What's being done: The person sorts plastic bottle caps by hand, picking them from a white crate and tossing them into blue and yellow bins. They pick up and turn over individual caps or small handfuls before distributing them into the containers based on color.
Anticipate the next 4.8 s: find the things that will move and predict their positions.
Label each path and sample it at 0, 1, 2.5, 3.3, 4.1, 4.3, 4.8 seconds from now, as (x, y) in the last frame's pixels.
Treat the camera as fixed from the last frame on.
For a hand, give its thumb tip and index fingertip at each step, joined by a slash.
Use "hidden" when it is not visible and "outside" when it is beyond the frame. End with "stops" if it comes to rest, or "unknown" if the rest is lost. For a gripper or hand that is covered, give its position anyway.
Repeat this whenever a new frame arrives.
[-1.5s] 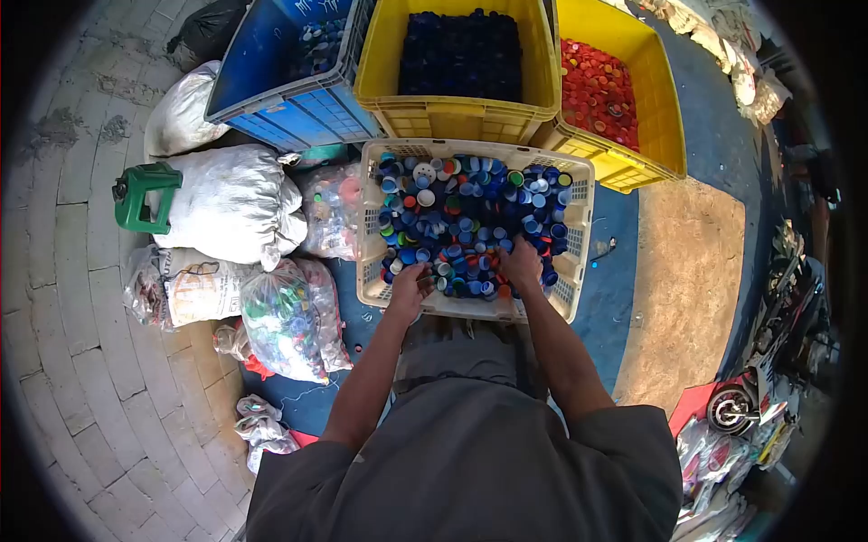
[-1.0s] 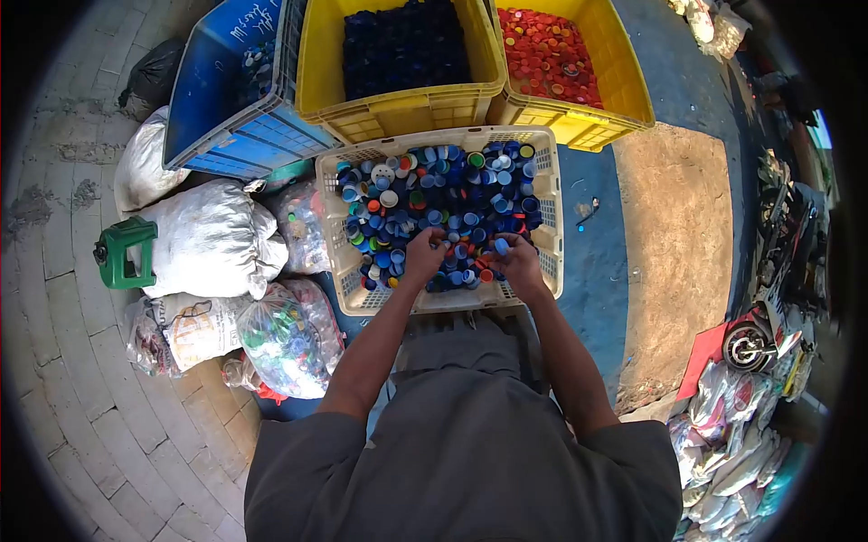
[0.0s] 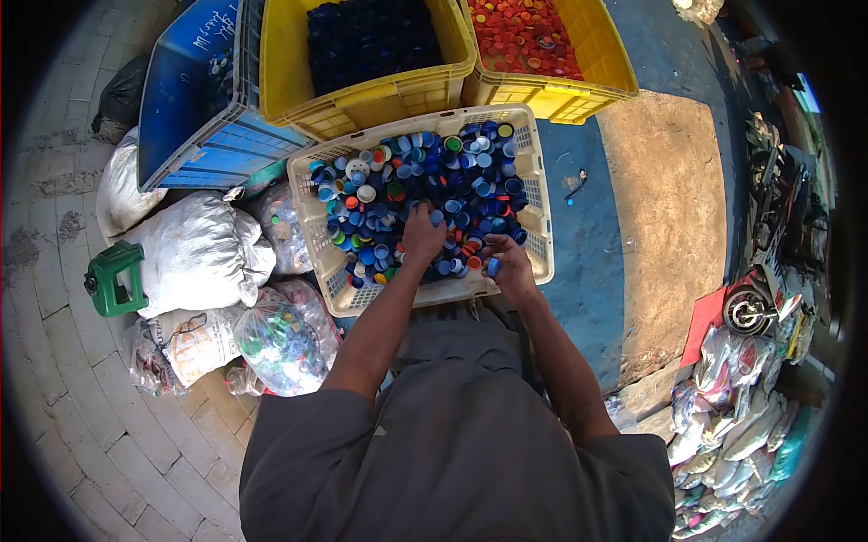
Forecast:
handful of light blue bottle caps: (492, 267) (386, 229) (445, 266) (400, 217) (406, 222) (425, 234) (443, 265)
handful of light blue bottle caps: hidden (355, 315) (381, 231) (334, 288) (353, 284) (362, 265) (368, 255)
left hand: (441, 223)/(430, 208) (345, 301)/(347, 300) (391, 234)/(376, 231) (329, 284)/(329, 268) (336, 265)/(350, 268) (355, 244)/(362, 249) (383, 235)/(370, 231)
right hand: (499, 256)/(489, 239) (384, 241)/(386, 222) (445, 252)/(437, 253) (393, 227)/(397, 208) (389, 212)/(394, 211) (427, 226)/(416, 219) (448, 263)/(436, 253)

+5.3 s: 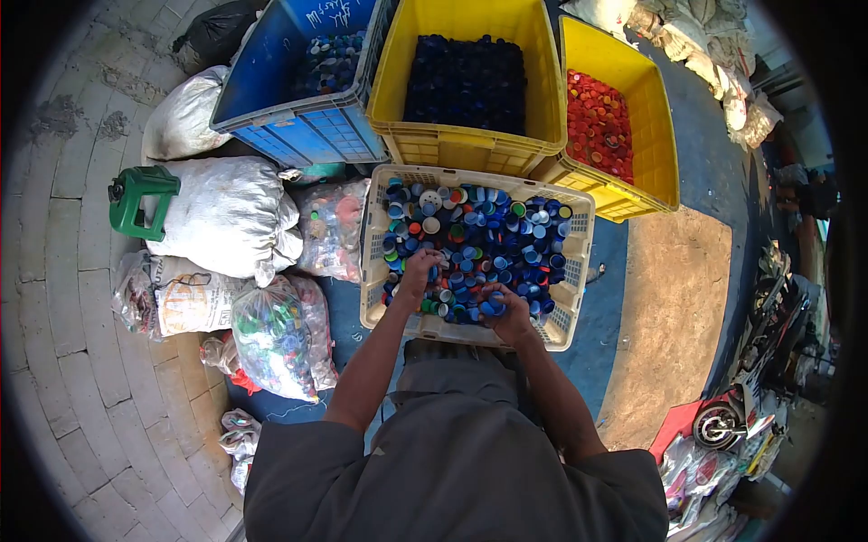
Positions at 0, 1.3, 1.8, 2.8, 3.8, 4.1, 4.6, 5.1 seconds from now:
handful of light blue bottle caps: hidden hidden hidden (480, 252) (530, 321) (522, 320) (506, 310) (504, 298)
handful of light blue bottle caps: hidden hidden hidden hidden hidden hidden (453, 265) (422, 289)
left hand: (439, 258)/(442, 256) (350, 223)/(370, 220) (421, 274)/(430, 275) (425, 293)/(431, 292) (461, 266)/(458, 246) (461, 267)/(458, 250) (461, 273)/(454, 261) (431, 296)/(423, 282)
right hand: (498, 296)/(489, 288) (477, 205)/(470, 204) (499, 296)/(504, 290) (478, 258)/(490, 253) (542, 315)/(534, 303) (531, 314)/(523, 302) (503, 291)/(503, 293) (458, 257)/(473, 250)

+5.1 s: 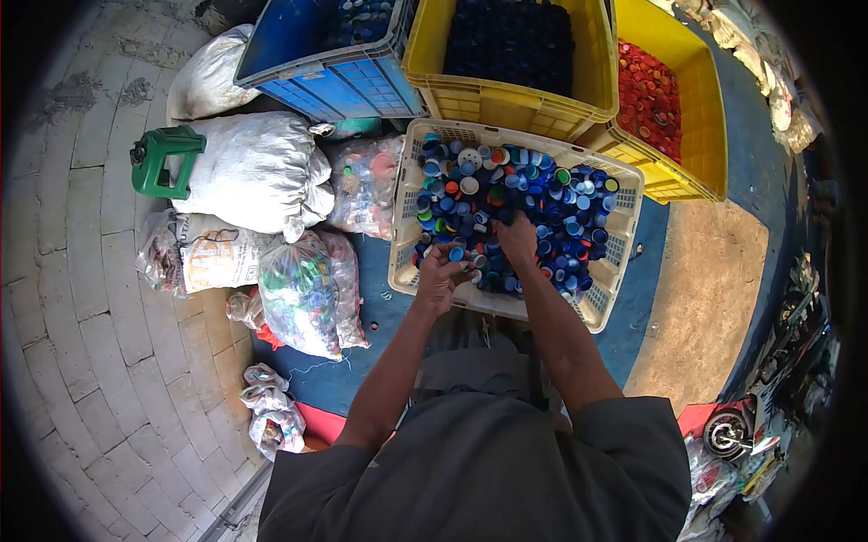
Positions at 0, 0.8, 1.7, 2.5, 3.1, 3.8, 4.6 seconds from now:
handful of light blue bottle caps: (542, 271) (541, 249) (546, 289) hidden hidden (526, 281) (517, 259)
handful of light blue bottle caps: (456, 253) hidden hidden (425, 268) hidden hidden (450, 246)
left hand: (465, 261)/(457, 246) (474, 246)/(469, 248) (501, 240)/(493, 237) (419, 243)/(429, 245) (444, 253)/(444, 254) (461, 250)/(462, 244) (439, 227)/(452, 221)
right hand: (496, 222)/(512, 215) (546, 247)/(536, 233) (549, 283)/(544, 272) (498, 255)/(510, 243) (503, 252)/(511, 244) (528, 255)/(523, 263) (525, 236)/(509, 240)

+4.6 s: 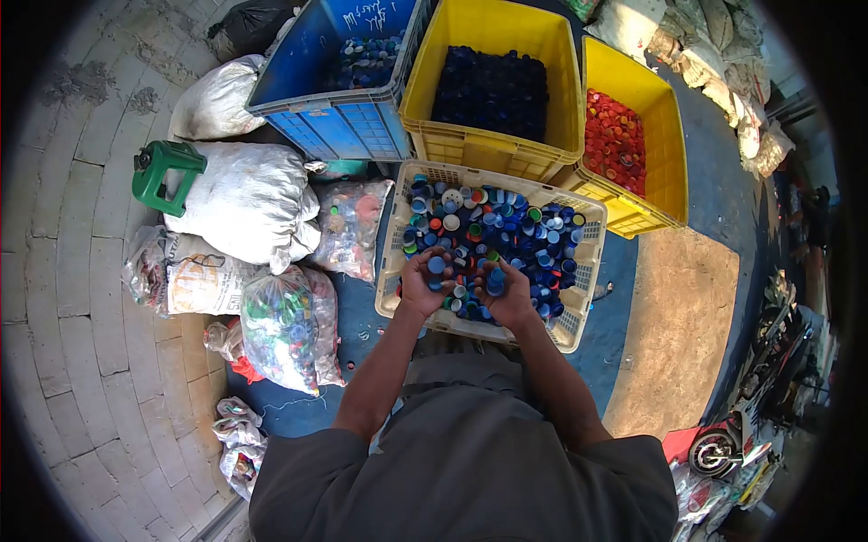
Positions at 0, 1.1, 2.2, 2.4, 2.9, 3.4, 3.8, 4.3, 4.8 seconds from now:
handful of red and orange bottle caps: hidden hidden hidden hidden (489, 277) (542, 295) (546, 310) stops
left hand: (427, 252)/(438, 248) (367, 189)/(385, 192) (417, 295)/(427, 295) (416, 294)/(425, 296) (427, 289)/(432, 290) (480, 287)/(479, 274) (489, 288)/(489, 276) (487, 269)/(490, 263) (480, 263)/(487, 262)
right hand: (502, 260)/(488, 264) (484, 188)/(476, 179) (481, 271)/(482, 266) (477, 274)/(477, 267) (495, 266)/(499, 262) (555, 290)/(543, 278) (565, 306)/(548, 293) (564, 305)/(550, 300) (534, 303)/(538, 305)

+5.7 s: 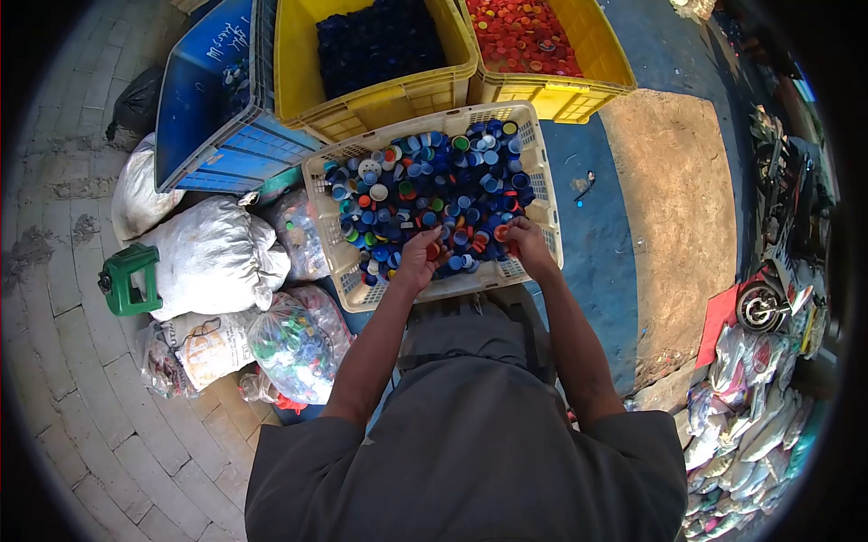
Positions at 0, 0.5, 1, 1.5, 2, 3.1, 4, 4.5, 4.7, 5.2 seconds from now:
handful of red and orange bottle caps: (505, 236) (543, 245) (535, 252) (527, 251) (527, 249) (524, 251) (479, 226) (489, 235) (497, 235) (564, 81)
handful of red bottle caps: (433, 251) (476, 244) (472, 243) (479, 246) hidden (479, 249) (423, 229) (447, 230) (459, 226) (518, 76)
left hand: (435, 228)/(438, 234) (487, 256)/(470, 246) (486, 251)/(473, 247) (490, 256)/(476, 245) (484, 261)/(479, 241) (484, 252)/(473, 252) (408, 211)/(433, 203) (430, 216)/(451, 211) (447, 211)/(465, 206) (486, 50)/(514, 67)
right hand: (504, 232)/(505, 231) (559, 243)/(543, 223) (547, 248)/(532, 230) (539, 248)/(524, 231) (537, 246)/(523, 230) (532, 250)/(520, 234) (498, 223)/(473, 204) (502, 236)/(487, 215) (500, 249)/(496, 218) (570, 110)/(562, 91)

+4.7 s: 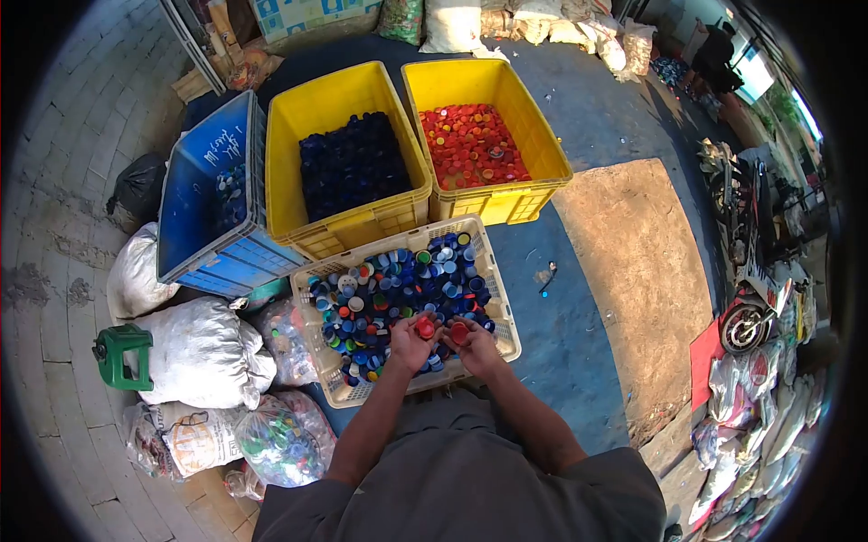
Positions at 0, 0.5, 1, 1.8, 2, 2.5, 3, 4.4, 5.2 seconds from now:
handful of red and orange bottle caps: (457, 332) (496, 195) hidden hidden hidden hidden hidden hidden hidden
handful of red bottle caps: (425, 328) (459, 198) hidden hidden hidden hidden hidden hidden hidden
handful of dark blue bottle caps: hidden hidden hidden (447, 307) (432, 290) (424, 289) (473, 320) (453, 311) (424, 302)
handful of dark blue bottle caps: hidden hidden hidden hidden hidden hidden (408, 315) (393, 338) (375, 368)
left hand: (413, 316)/(429, 311) (432, 181)/(457, 189) (382, 258)/(393, 265) (363, 362)/(371, 358) (365, 364)/(373, 361) (368, 365)/(376, 363) (421, 314)/(416, 310) (385, 330)/(389, 324) (364, 357)/(374, 359)
right hand: (461, 343)/(455, 318) (502, 219)/(496, 203) (488, 277)/(486, 266) (440, 312)/(446, 306) (429, 295)/(434, 283) (425, 300)/(430, 282) (475, 326)/(467, 316) (443, 317)/(447, 310) (417, 307)/(424, 299)

